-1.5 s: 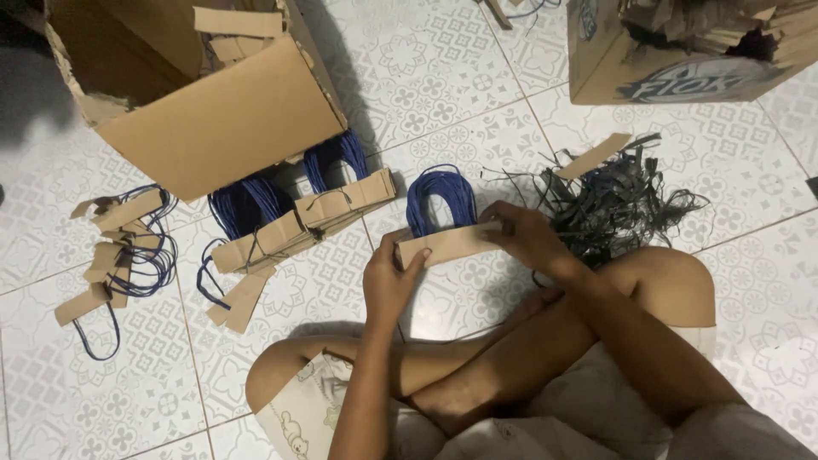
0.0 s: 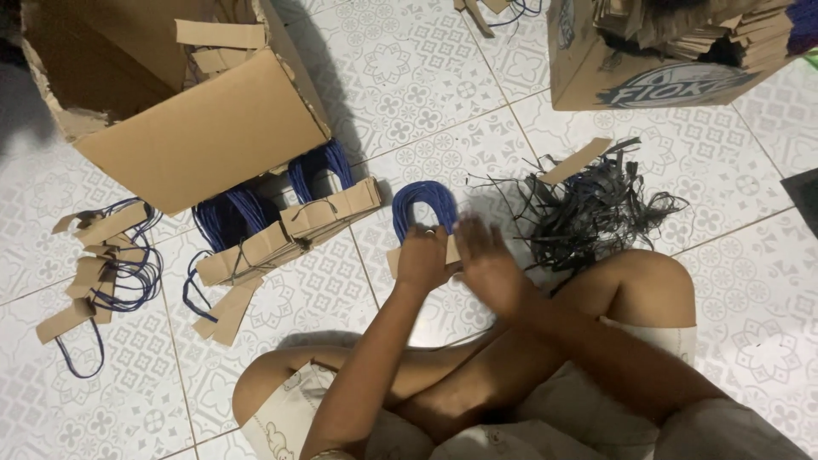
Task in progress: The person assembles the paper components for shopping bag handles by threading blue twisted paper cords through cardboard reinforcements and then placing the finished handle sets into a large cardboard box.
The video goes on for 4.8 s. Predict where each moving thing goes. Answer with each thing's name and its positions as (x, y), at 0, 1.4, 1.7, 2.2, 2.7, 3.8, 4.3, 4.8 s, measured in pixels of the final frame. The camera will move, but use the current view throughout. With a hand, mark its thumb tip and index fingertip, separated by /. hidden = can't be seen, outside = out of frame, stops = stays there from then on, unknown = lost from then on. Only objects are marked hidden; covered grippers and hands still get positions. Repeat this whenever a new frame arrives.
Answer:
black plastic tie string: hidden hidden hidden hidden hidden (545, 215) (532, 187) (528, 203)
left hand: (462, 267)/(434, 235) (413, 274)/(407, 262) (194, 293)/(190, 288) (258, 307)/(232, 314) (240, 295)/(218, 306) (312, 262)/(318, 262) (368, 248)/(378, 250) (536, 247)/(519, 201)
right hand: (460, 280)/(454, 225) (527, 226)/(522, 212) (521, 229)/(522, 214) (514, 212)/(515, 198) (500, 211)/(505, 201) (535, 218)/(540, 215) (529, 178)/(534, 179) (529, 200)/(529, 198)

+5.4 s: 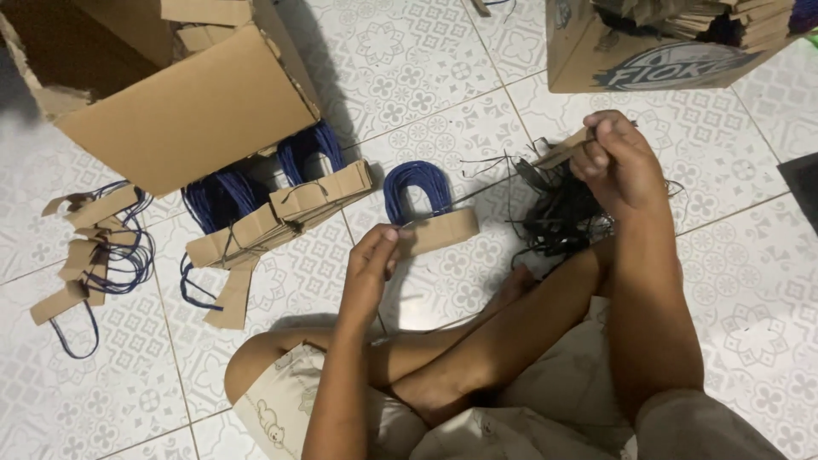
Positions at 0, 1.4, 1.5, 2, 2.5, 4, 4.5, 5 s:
black plastic tie string: (483, 190) (421, 220) (406, 258) (432, 264) (439, 261) (411, 255) (421, 252) (431, 220)
left hand: (392, 232)/(409, 237) (386, 256)/(398, 255) (388, 252)/(395, 248) (416, 251)/(413, 244) (438, 264)/(438, 254) (401, 254)/(417, 252) (418, 257)/(415, 255) (339, 249)/(349, 251)
right hand: (606, 121)/(591, 120) (467, 196)/(466, 178) (456, 227)/(453, 217) (442, 272)/(443, 264) (444, 272)/(449, 284) (411, 244)/(411, 253) (420, 250)/(427, 253) (517, 165)/(505, 171)

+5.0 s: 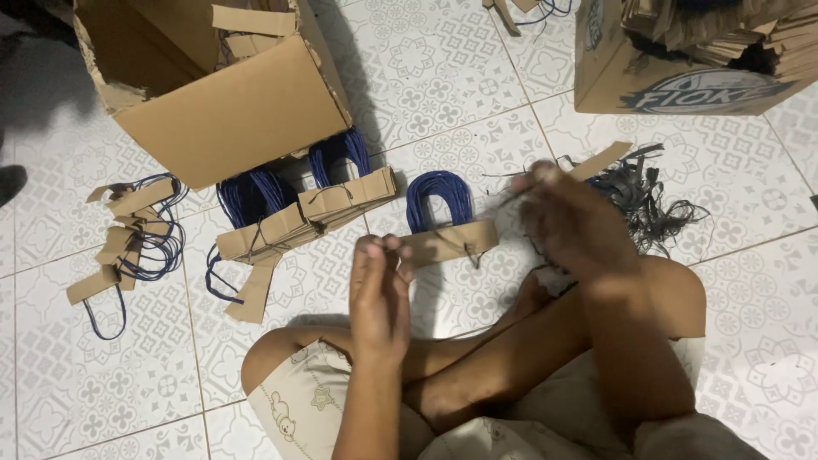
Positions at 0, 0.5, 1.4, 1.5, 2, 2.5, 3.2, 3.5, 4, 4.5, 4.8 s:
black plastic tie string: (460, 222) (494, 215) (179, 313) (228, 302) (363, 262) (414, 266) (449, 236) (449, 225) (447, 236) (452, 245) (453, 244)
left hand: (370, 244)/(379, 247) (233, 276)/(249, 278) (127, 307)/(121, 314) (179, 299)/(170, 295) (328, 280)/(327, 276) (323, 293)/(331, 293) (445, 253)/(462, 258) (445, 253)/(463, 258) (447, 251)/(465, 250) stops
right hand: (549, 174)/(536, 179) outside (806, 173)/outside (781, 182)/(807, 166) (405, 350)/(371, 236) (489, 221)/(485, 224) (445, 226)/(450, 224) (442, 170)/(446, 171) (455, 195)/(462, 202) (465, 242)/(439, 235) (463, 233)/(444, 235)

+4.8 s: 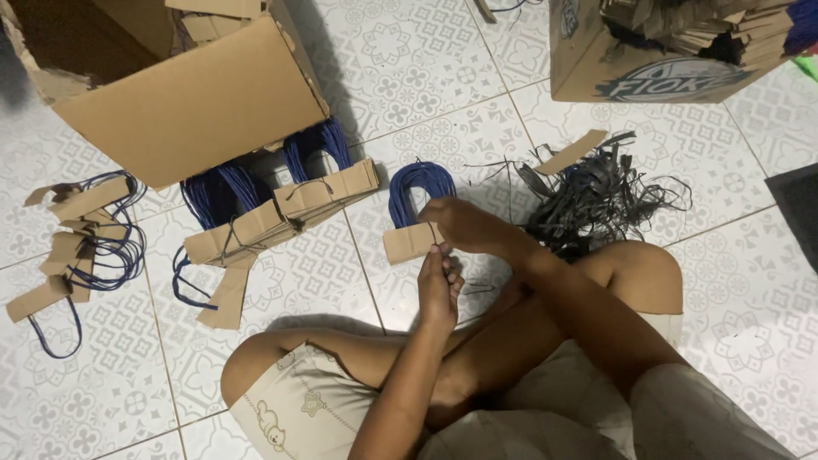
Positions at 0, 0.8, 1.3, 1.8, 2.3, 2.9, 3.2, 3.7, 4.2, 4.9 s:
left hand: (432, 246)/(449, 245) (433, 249)/(449, 246) (435, 248)/(452, 245) (434, 248)/(451, 247) (433, 250)/(447, 255) (439, 246)/(452, 253) (439, 246)/(452, 252) (432, 249)/(446, 254) (426, 263)/(432, 261) (415, 257)/(423, 248)
right hand: (445, 226)/(425, 228) (419, 221)/(418, 224) (424, 204)/(430, 213) (438, 227)/(438, 224) (436, 228)/(435, 223) (436, 232)/(433, 220) (445, 225)/(442, 216) (435, 227)/(436, 228) (432, 231)/(434, 230) (436, 228)/(437, 220)

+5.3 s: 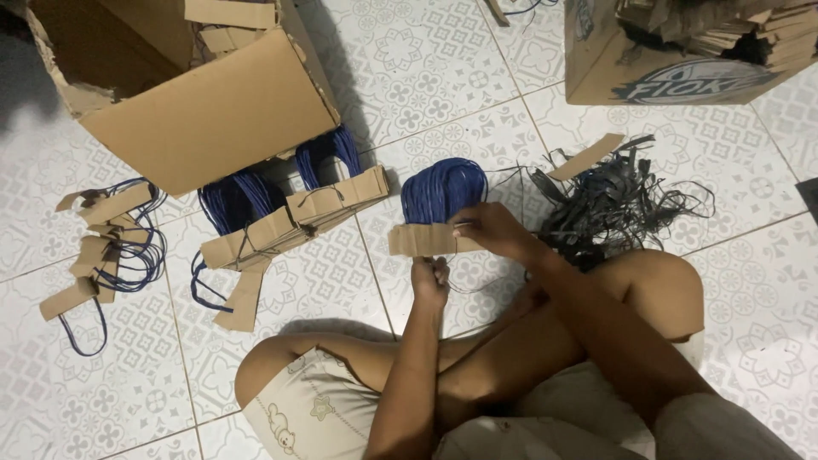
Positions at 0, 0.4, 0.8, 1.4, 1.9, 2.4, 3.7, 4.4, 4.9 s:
stack of blue cord handles with cardboard strips: (441, 217) (435, 216) (435, 224) (443, 247) (430, 243) (431, 214) (433, 230) (422, 230) (421, 228)
black plastic tie string: (456, 247) (459, 249) (443, 256) (454, 256) (441, 259) (471, 246) (459, 254) (421, 228) (423, 224)
left hand: (417, 250)/(432, 253) (403, 245)/(408, 237) (409, 244)/(410, 232) (414, 251)/(413, 242) (409, 253)/(407, 250) (427, 247)/(415, 249) (438, 231)/(438, 233) (433, 239)/(443, 244) (434, 239)/(441, 243)
right hand: (457, 233)/(453, 226) (463, 235)/(456, 233) (471, 226)/(465, 227) (471, 231)/(459, 222) (460, 232)/(448, 224) (463, 240)/(453, 230) (471, 261)/(475, 266) (418, 213)/(428, 218) (424, 206)/(418, 202)

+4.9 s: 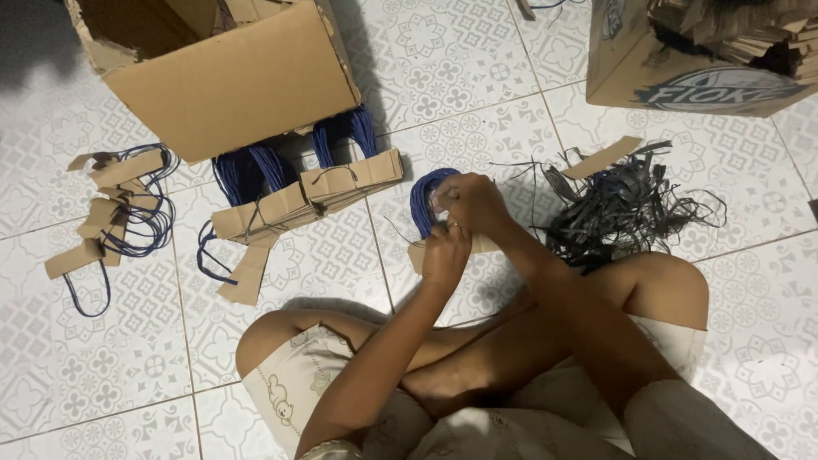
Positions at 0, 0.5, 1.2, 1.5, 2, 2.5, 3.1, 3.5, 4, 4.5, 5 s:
black plastic tie string: (440, 218) (442, 217) (438, 217) (448, 215) (448, 227) (448, 235) (457, 236) (458, 238) (451, 233) (454, 230) (452, 227)
left hand: (449, 234)/(455, 239) (451, 225)/(455, 229) (448, 227)/(452, 220) (453, 223)/(454, 221) (427, 255)/(429, 229) (451, 275)/(444, 270) (458, 245)/(444, 246) (457, 243)/(442, 239) (445, 235)/(449, 242) (444, 237)/(451, 227) (461, 232)/(456, 230)
right hand: (442, 200)/(436, 195) (447, 202)/(443, 201) (430, 206)/(426, 211) (447, 206)/(441, 202) (453, 192)/(441, 193) (462, 204)/(451, 208) (481, 219)/(466, 217) (483, 227)/(459, 214) (460, 214)/(447, 216) (465, 207)/(451, 205) (457, 219)/(441, 219)

